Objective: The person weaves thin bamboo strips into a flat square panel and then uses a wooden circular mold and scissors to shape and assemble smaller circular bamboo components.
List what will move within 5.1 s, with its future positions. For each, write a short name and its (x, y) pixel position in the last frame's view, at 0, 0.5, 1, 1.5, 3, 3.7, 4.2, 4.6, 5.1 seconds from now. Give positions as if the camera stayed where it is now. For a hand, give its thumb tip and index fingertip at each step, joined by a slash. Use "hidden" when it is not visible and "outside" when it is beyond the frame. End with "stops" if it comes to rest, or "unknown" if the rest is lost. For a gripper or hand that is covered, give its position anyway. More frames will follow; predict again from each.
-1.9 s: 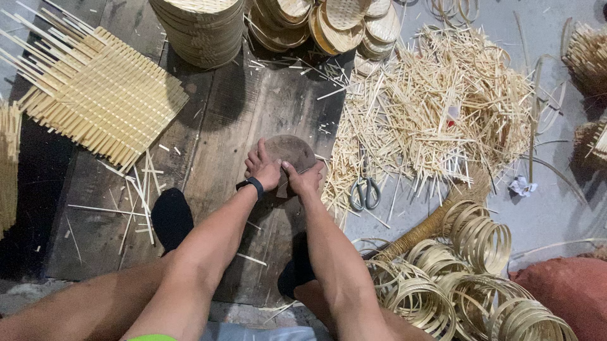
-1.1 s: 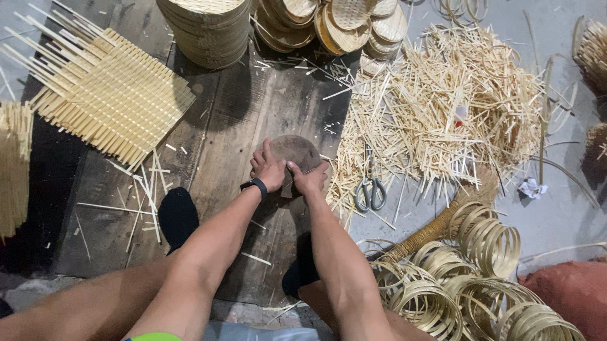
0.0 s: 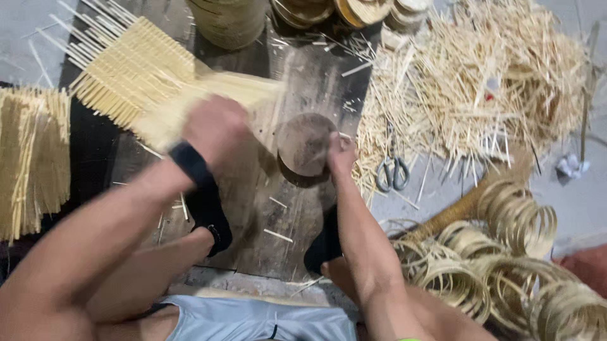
woven bamboo panel: (204, 109) (316, 147) (304, 145) (302, 147) (320, 146) (316, 148) (315, 147) (321, 151) (314, 154)
bunch of bamboo rings: (518, 218) (518, 218) (518, 218) (518, 218) (540, 220) (504, 201) (468, 205) stops
thin bamboo ring: hidden hidden hidden hidden hidden hidden hidden (467, 198) (375, 206)
left hand: (233, 124)/(230, 121) (300, 187)/(300, 169) (275, 144)/(269, 140) (273, 147)/(269, 144) (307, 190)/(325, 163) (303, 188)/(322, 163) (303, 188)/(322, 162) (326, 182)/(328, 154) (361, 161)/(366, 165)
right hand: (334, 132)/(341, 135) (333, 158)/(341, 149) (334, 159)/(335, 161) (333, 160)/(335, 160) (492, 217)/(539, 238) (467, 221)/(473, 223) (455, 216)/(457, 214) (458, 206)/(460, 200) (383, 170)/(390, 163)

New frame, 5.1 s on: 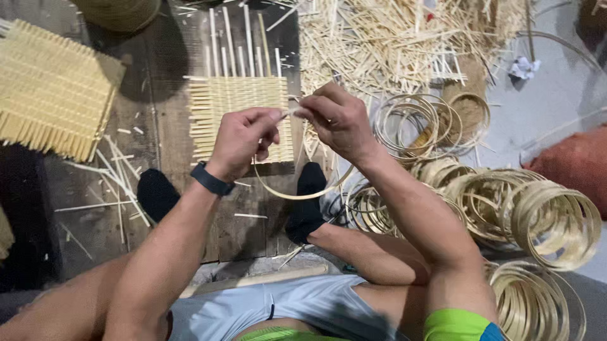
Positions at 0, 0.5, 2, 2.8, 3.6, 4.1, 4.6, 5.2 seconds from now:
woven bamboo panel: (241, 119) (241, 119) (241, 119) (241, 119) (241, 119) (251, 112) stops
thin bamboo ring: (303, 154) (284, 174) (247, 127) (246, 126) (249, 133) (256, 128) stops
left hand: (274, 111)/(283, 115) (242, 86)/(248, 131) (209, 128)/(206, 124) (207, 125)/(204, 118) (212, 128)/(207, 124) (250, 96)/(251, 96) (249, 94)/(248, 95) (252, 91)/(246, 90)
right hand: (299, 114)/(303, 104) (257, 129)/(258, 120) (283, 121)/(285, 117) (283, 123)/(286, 118) (283, 128)/(286, 124) (240, 171)/(237, 139) (261, 104)/(255, 96) (283, 81)/(276, 88)

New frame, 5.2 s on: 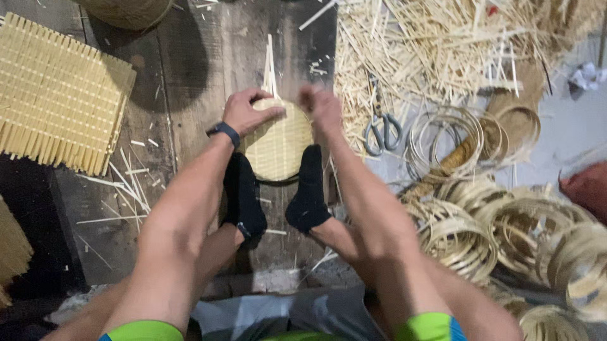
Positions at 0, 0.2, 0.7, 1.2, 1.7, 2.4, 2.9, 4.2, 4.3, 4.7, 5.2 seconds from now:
round wooden mold: hidden hidden (270, 130) (270, 131) (268, 138) (283, 142) (289, 145) (281, 142) stops
woven bamboo panel: (276, 138) (272, 136) (269, 135) (269, 135) (267, 142) (283, 144) (290, 144) (281, 139) stops
thin bamboo ring: (276, 140) (271, 136) (269, 132) (269, 133) (267, 139) (283, 142) (289, 145) (280, 142) stops
grey-handled scissors: (381, 124) (381, 124) (377, 123) (393, 167) (399, 104) (328, 137) (331, 137) (338, 135) (333, 134) (336, 136) (340, 135)
left hand: (275, 102)/(268, 100) (282, 123)/(272, 98) (253, 169)/(258, 166) (293, 150)/(256, 111) (279, 165)/(276, 118) (298, 165)/(280, 123) (294, 171)/(294, 123) (292, 162)/(292, 136) (290, 159)/(294, 138) (304, 156)/(269, 121) (293, 162)/(292, 122)
right hand: (311, 89)/(302, 93) (390, 91)/(390, 93) (369, 143)/(381, 132) (389, 180)/(391, 172) (387, 104)/(393, 113) (333, 149)/(349, 133) (339, 147)/(351, 137) (345, 145)/(356, 136) (336, 143)/(351, 130) (343, 147)/(355, 136) (351, 144)/(358, 132)

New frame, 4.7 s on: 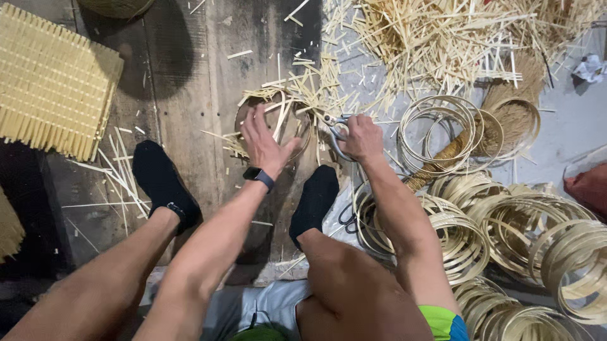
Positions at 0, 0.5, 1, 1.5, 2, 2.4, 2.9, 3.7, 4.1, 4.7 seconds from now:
round wooden mold: (273, 128) (275, 126) (277, 125) (277, 128) (279, 128) (278, 129) (277, 135) (279, 131) (285, 137) (287, 136)
woven bamboo panel: (272, 128) (275, 126) (277, 125) (277, 128) (279, 128) (278, 129) (277, 135) (279, 131) (285, 137) (287, 136)
thin bamboo ring: (273, 128) (275, 126) (277, 125) (277, 128) (279, 128) (278, 129) (277, 135) (279, 131) (285, 137) (287, 136)
grey-handled scissors: (330, 123) (334, 122) (337, 117) (340, 115) (335, 117) (336, 118) (333, 120) (386, 99) (376, 102) (376, 102)
left hand: (297, 142)/(261, 106) (286, 149)/(284, 107) (297, 146)/(277, 101) (285, 156)/(289, 107) (296, 153)/(285, 108) (295, 161)/(297, 117) (279, 162)/(301, 128) (301, 144)/(280, 110) (285, 97)/(279, 97) (289, 100)/(285, 101)
right hand: (339, 135)/(350, 124) (347, 132)/(354, 120) (344, 125)/(351, 117) (352, 128)/(360, 119) (348, 128)/(353, 116) (343, 133)/(354, 121) (354, 131)/(354, 118) (365, 113)/(379, 120) (318, 130)/(320, 126) (321, 129)/(322, 129)

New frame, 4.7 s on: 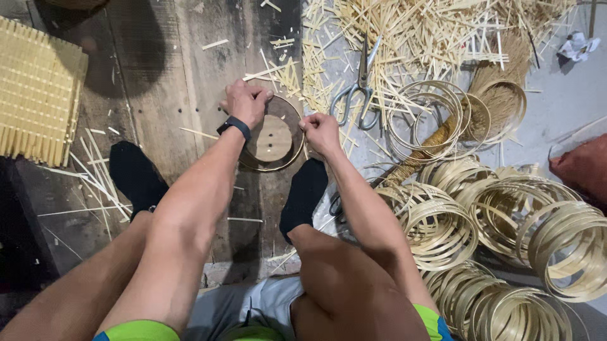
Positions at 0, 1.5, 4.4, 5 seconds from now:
round wooden mold: (268, 134) (251, 118) (282, 127) (264, 119)
woven bamboo panel: (268, 134) (253, 117) hidden hidden
thin bamboo ring: (268, 134) (253, 117) hidden hidden
woven bamboo panel: (36, 91) (36, 91) (36, 91) (10, 79)
left hand: (269, 96)/(264, 97) (236, 149)/(239, 146) outside (76, 122)/(59, 121)
right hand: (303, 124)/(305, 125) (284, 140)/(294, 136) (298, 139)/(290, 133) (295, 131)/(291, 134)

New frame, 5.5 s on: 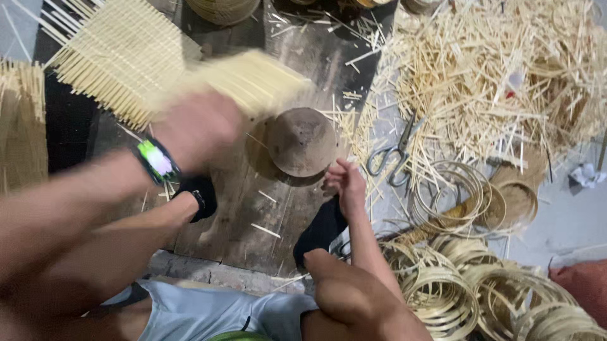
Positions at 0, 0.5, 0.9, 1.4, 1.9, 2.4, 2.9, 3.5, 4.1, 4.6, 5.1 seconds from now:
woven bamboo panel: (237, 87) (303, 145) stops
thin bamboo ring: hidden hidden hidden hidden (454, 201) (453, 204) (365, 204) (334, 192) (328, 157) (324, 152) (302, 153)
left hand: (224, 120)/(221, 120) (276, 191)/(281, 178) (268, 143)/(265, 137) (280, 164)/(304, 152) (285, 184)/(311, 161) (289, 185)/(314, 159) (373, 170)/(373, 170) (324, 120)/(329, 152) (300, 103)/(293, 122) (277, 111)/(271, 135) (268, 130)/(268, 125)
right hand: (353, 165)/(339, 160) (337, 160)/(336, 162) (330, 162)/(334, 162) (331, 165)/(334, 164) (427, 210)/(431, 210) (450, 219)/(450, 218) (381, 180)/(391, 169) (346, 154)/(354, 143) (380, 149)/(367, 163) (390, 158)/(377, 163) (345, 149)/(347, 144)

